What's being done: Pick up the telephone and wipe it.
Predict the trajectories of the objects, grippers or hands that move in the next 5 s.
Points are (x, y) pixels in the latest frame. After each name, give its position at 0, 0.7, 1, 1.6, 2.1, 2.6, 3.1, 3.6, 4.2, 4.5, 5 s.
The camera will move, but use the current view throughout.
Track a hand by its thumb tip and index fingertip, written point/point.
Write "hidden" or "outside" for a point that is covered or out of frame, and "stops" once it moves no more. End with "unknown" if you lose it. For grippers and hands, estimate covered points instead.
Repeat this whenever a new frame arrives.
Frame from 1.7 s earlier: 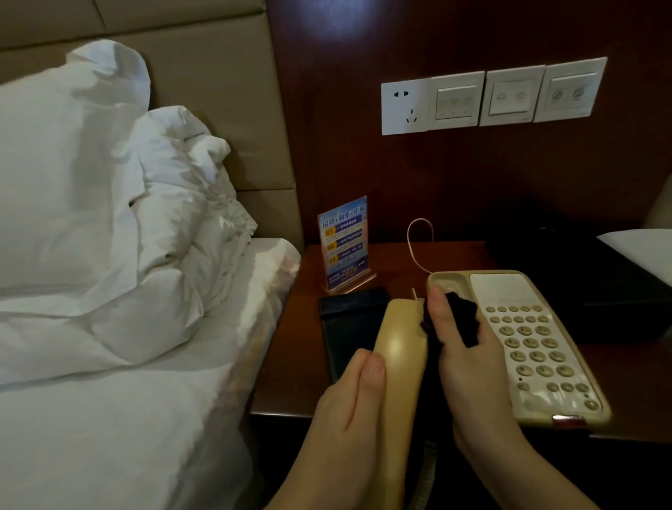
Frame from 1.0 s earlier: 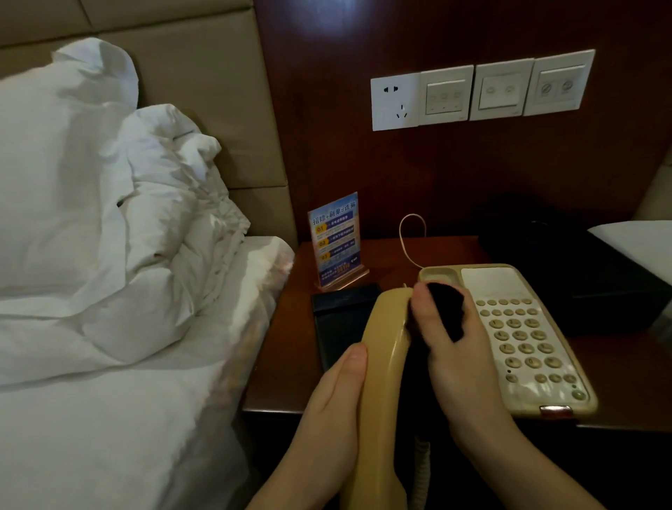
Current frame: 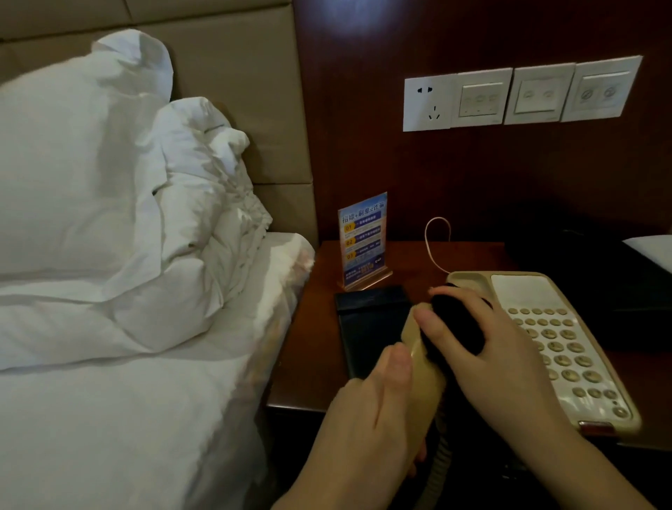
beige telephone handset: (418, 400) (431, 409) (411, 407) (394, 361) (383, 355) (350, 349) (368, 362) (350, 353) (336, 344) (400, 375) (438, 389)
black cloth: (454, 328) (471, 328) (446, 345) (432, 332) (426, 363) (397, 382) (409, 372) (402, 382) (393, 407) (435, 346) (483, 331)
left hand: (392, 329)/(416, 362) (417, 332)/(427, 354) (389, 341)/(440, 368) (394, 329)/(417, 318) (372, 328)/(404, 325) (336, 315)/(374, 324) (352, 327)/(391, 328) (330, 321)/(376, 326) (310, 317)/(365, 331) (389, 327)/(427, 353) (434, 336)/(465, 372)
right hand: (423, 312)/(426, 285) (439, 304)/(442, 307) (400, 348)/(437, 287) (409, 328)/(415, 294) (393, 363)/(398, 337) (363, 378)/(368, 346) (386, 354)/(375, 335) (374, 380)/(369, 355) (350, 430)/(356, 379) (407, 338)/(409, 314) (467, 296)/(466, 285)

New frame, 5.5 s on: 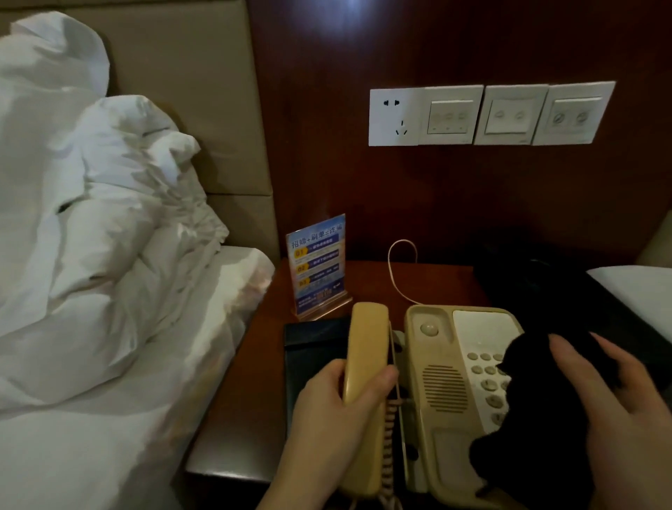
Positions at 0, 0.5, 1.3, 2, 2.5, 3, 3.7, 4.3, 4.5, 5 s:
beige telephone handset: (365, 394) (373, 371) (372, 385) (375, 385) (375, 382) (373, 381) (374, 384) stops
black cloth: (541, 415) (521, 367) (477, 342) (468, 353) (467, 364) (454, 354) (454, 354) (469, 368) (447, 346) (441, 349)
left hand: (395, 362)/(377, 366) (411, 356)/(347, 294) (445, 399)/(406, 343) (441, 400)/(405, 343) (439, 398)/(401, 342) (438, 397)/(403, 343) (435, 395)/(404, 344) (439, 401)/(403, 343) stops
right hand: (547, 332)/(562, 320) (495, 333)/(520, 307) (439, 314)/(437, 300) (410, 314)/(405, 302) (411, 321)/(413, 317) (410, 307)/(411, 299) (417, 301)/(424, 294) (418, 321)/(428, 325) (414, 289)/(420, 290) (394, 312)/(398, 301)

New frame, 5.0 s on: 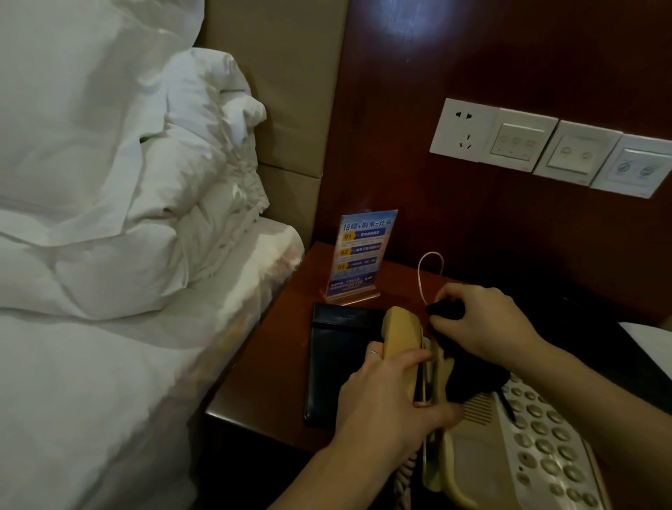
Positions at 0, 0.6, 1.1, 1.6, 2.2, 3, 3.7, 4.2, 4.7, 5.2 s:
black cloth: (467, 360) (487, 349) (489, 350) (475, 346) (453, 330) (456, 337) (476, 390) (464, 366) (453, 371) (467, 388)
left hand: (467, 404)/(434, 342) (467, 405)/(434, 345) (467, 402)/(437, 345) (463, 401)/(432, 345) (463, 399)/(434, 343) (465, 401)/(433, 339) (442, 382)/(431, 332) stops
right hand: (426, 314)/(432, 305) (445, 319)/(439, 308) (450, 311)/(441, 301) (450, 313)/(449, 287) (445, 310)/(444, 297) (446, 335)/(444, 314) (458, 368)/(458, 337) (455, 349)/(457, 326) (438, 354)/(438, 331) (457, 368)/(455, 343)

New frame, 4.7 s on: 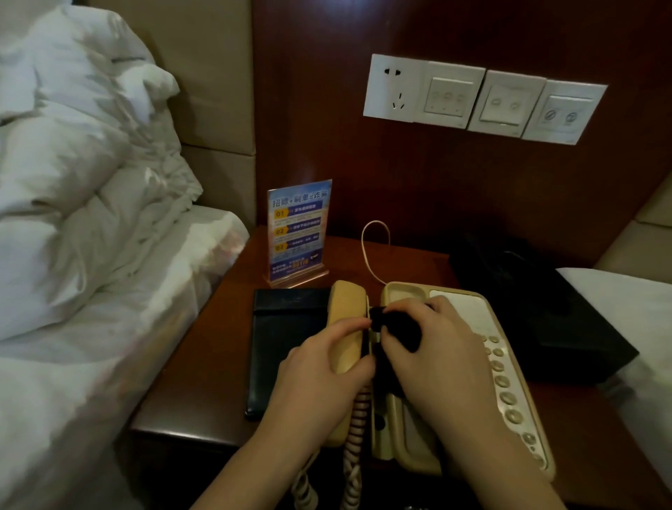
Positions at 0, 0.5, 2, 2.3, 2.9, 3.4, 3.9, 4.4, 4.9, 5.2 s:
black cloth: (397, 339) (411, 354) (405, 406) (426, 389) (409, 431) (411, 428) (402, 405) (411, 401) (435, 446) (433, 438)
right hand: (380, 324)/(380, 300) (401, 335)/(397, 311) (375, 403)/(370, 371) (380, 402)/(399, 328) (379, 455)/(366, 407) (408, 452)/(412, 341) (394, 422)/(396, 370) (384, 400)/(393, 369) (405, 434)/(408, 402) (403, 431)/(407, 395)

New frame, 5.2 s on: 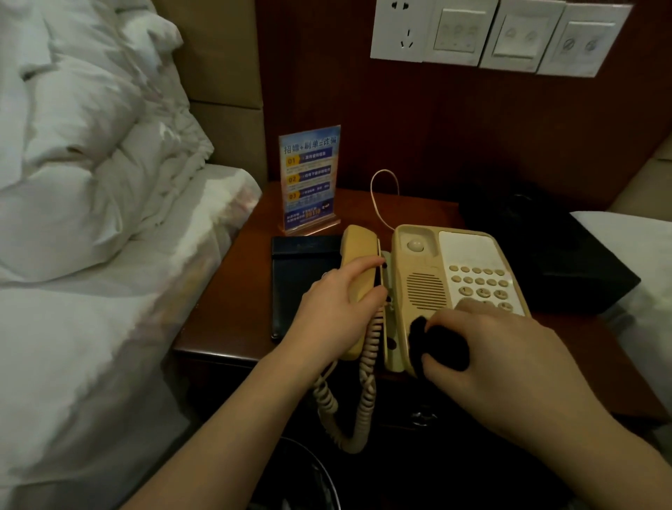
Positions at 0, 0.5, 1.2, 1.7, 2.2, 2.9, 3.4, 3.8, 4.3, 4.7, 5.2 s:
beige telephone handset: (360, 289) (360, 289) (359, 289) (360, 289) (360, 289) (354, 291) (423, 286) (437, 290) (422, 293) (380, 306) (386, 305)
black cloth: (439, 347) (454, 333) (457, 324) (465, 346) (451, 316) (452, 293) (520, 326) (533, 336) (523, 339) (501, 347) (434, 250)
beige telephone base with keypad: (464, 302) (464, 302) (464, 302) (464, 302) (464, 302) (464, 302) (464, 302) (470, 304) (459, 304) (420, 317) (427, 311)
left hand: (388, 282)/(386, 251) (388, 282)/(387, 252) (386, 282)/(387, 252) (387, 282)/(386, 251) (394, 281)/(389, 251) (373, 270)/(370, 235) (431, 257)/(405, 222) (466, 270)/(420, 224) (436, 258)/(395, 227) (401, 263)/(360, 236) (404, 264)/(357, 233)
right hand: (412, 341)/(415, 315) (420, 332)/(419, 304) (427, 317)/(432, 294) (433, 342)/(435, 320) (424, 302)/(429, 287) (426, 259)/(438, 255) (495, 285)/(497, 281) (504, 297)/(503, 292) (496, 297)/(496, 294) (469, 313)/(467, 313) (410, 232)/(410, 213)

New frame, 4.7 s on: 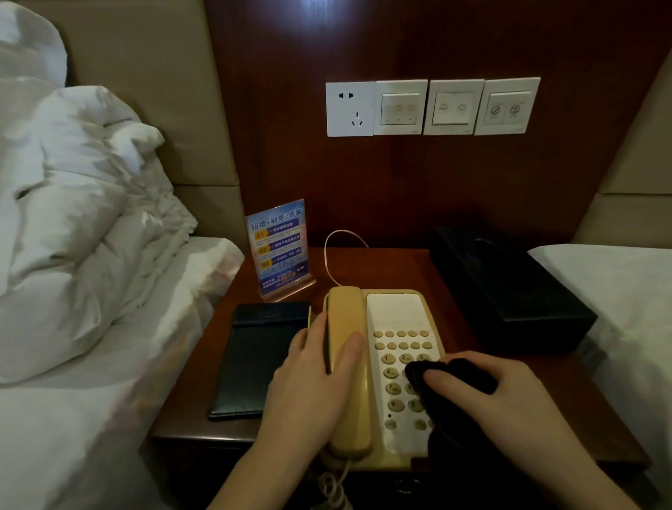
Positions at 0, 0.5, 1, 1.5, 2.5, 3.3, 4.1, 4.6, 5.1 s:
black cloth: (457, 405) (397, 306) (399, 313) (419, 320) (412, 314) (412, 298) (418, 311) (429, 350) (432, 362)
right hand: (423, 372)/(424, 372) (372, 291)/(373, 272) (372, 296)/(372, 283) (395, 304)/(395, 291) (387, 295)/(392, 281) (394, 280)/(407, 269) (408, 283)/(419, 280) (420, 320)/(429, 312) (419, 333)/(433, 315)

